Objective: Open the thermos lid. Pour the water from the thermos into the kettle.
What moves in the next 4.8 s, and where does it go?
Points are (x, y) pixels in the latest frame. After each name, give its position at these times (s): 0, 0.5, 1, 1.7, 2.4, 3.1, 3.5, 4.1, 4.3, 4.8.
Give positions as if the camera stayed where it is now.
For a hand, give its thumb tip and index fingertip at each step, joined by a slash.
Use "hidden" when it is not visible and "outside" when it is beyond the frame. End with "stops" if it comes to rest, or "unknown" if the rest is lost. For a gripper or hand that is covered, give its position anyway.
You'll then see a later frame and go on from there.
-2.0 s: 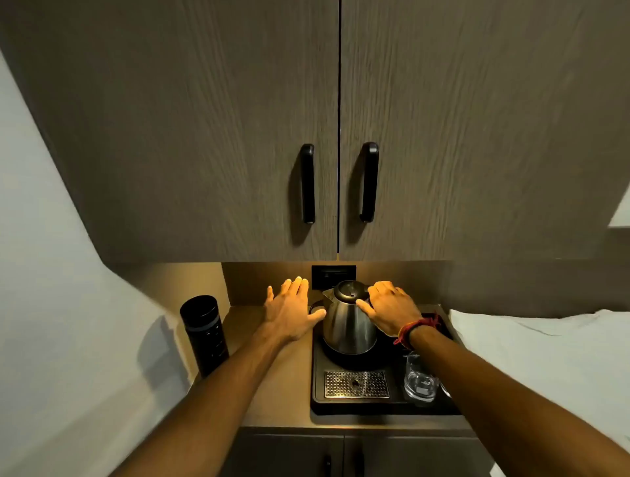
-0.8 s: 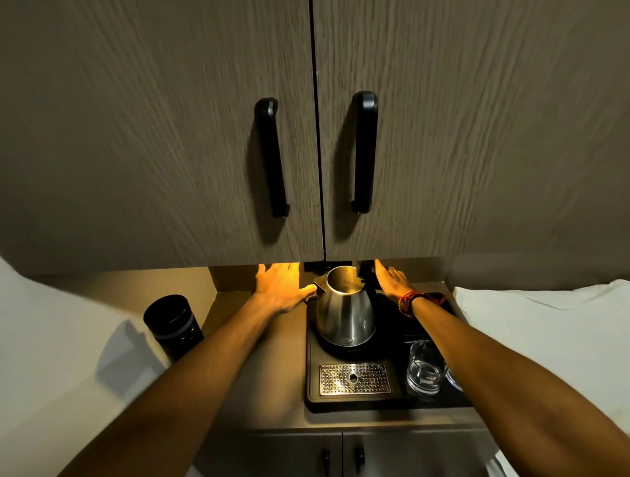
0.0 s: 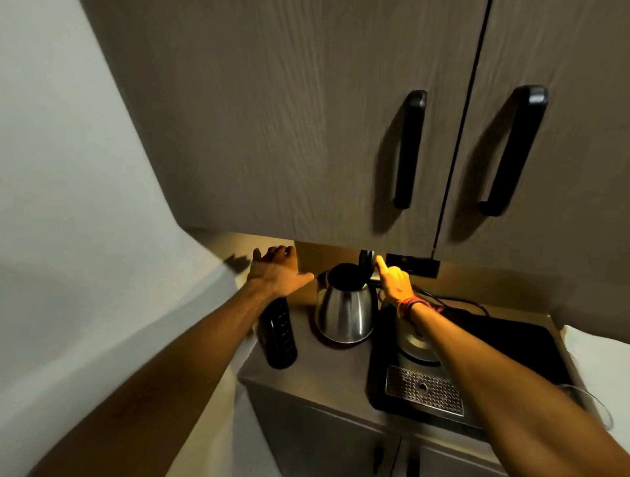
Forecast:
stainless steel electric kettle: (362, 308) (328, 320) stops
black thermos bottle: (277, 329) (277, 329) (277, 329) (277, 329) (273, 322) (280, 321) (287, 312) (289, 303) (288, 302) (290, 297)
round black thermos lid: (267, 278) (273, 276) (248, 256) (345, 371) (339, 373) stops
left hand: (314, 275)/(291, 247) (276, 296)/(275, 268) (285, 275)/(259, 254) (355, 388)/(339, 353) (296, 314)/(271, 294) (307, 312)/(285, 289) (306, 314)/(290, 288) (300, 315)/(286, 288) stops

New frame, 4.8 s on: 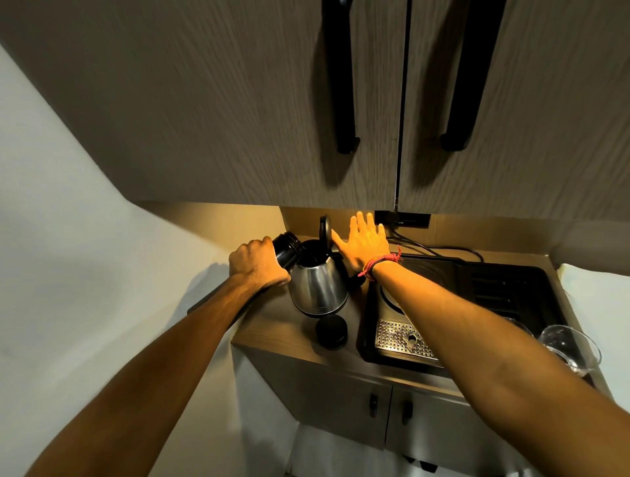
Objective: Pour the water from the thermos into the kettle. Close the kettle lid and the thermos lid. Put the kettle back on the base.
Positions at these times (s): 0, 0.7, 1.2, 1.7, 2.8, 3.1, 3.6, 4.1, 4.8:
stainless steel electric kettle: (318, 281) (318, 281) (318, 284) (323, 287) (323, 287) (323, 287) (323, 287) (323, 284) (361, 256)
black thermos bottle: (268, 264) (260, 284) (247, 278) (247, 278) (256, 286) (255, 283) (255, 276) (252, 272) (252, 272)
round black thermos lid: (332, 330) (332, 330) (332, 330) (332, 330) (267, 245) (240, 238) (239, 245) stops
left hand: (284, 276)/(267, 251) (277, 277)/(251, 258) (284, 248)/(271, 214) (321, 286)/(299, 241) (251, 297)/(231, 284) (247, 283)/(227, 265) (257, 293)/(245, 292) (329, 277)/(306, 233) (377, 251)/(351, 210)
right hand: (332, 232)/(357, 218) (328, 237)/(343, 220) (308, 250)/(310, 231) (316, 259)/(312, 237) (254, 264)/(252, 230) (238, 260)/(222, 231) (243, 280)/(240, 231) (338, 264)/(334, 244) (405, 242)/(406, 250)

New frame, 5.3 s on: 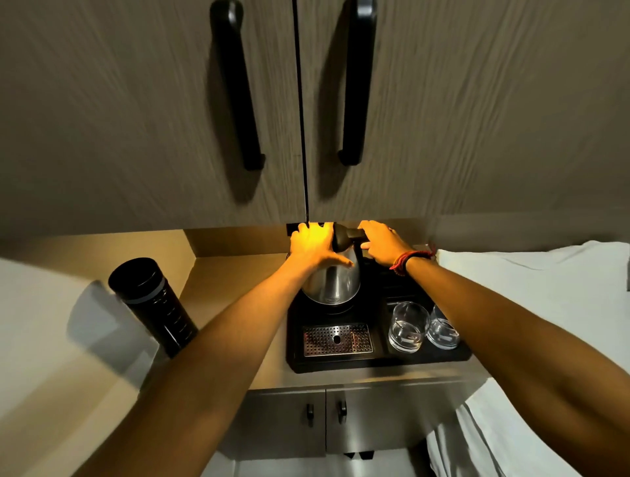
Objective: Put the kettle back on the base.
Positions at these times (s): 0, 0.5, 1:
left hand: (353, 267)/(326, 230) (352, 271)/(318, 231) (340, 270)/(308, 229)
right hand: (366, 246)/(361, 237) (370, 254)/(374, 230) (377, 256)/(379, 224)

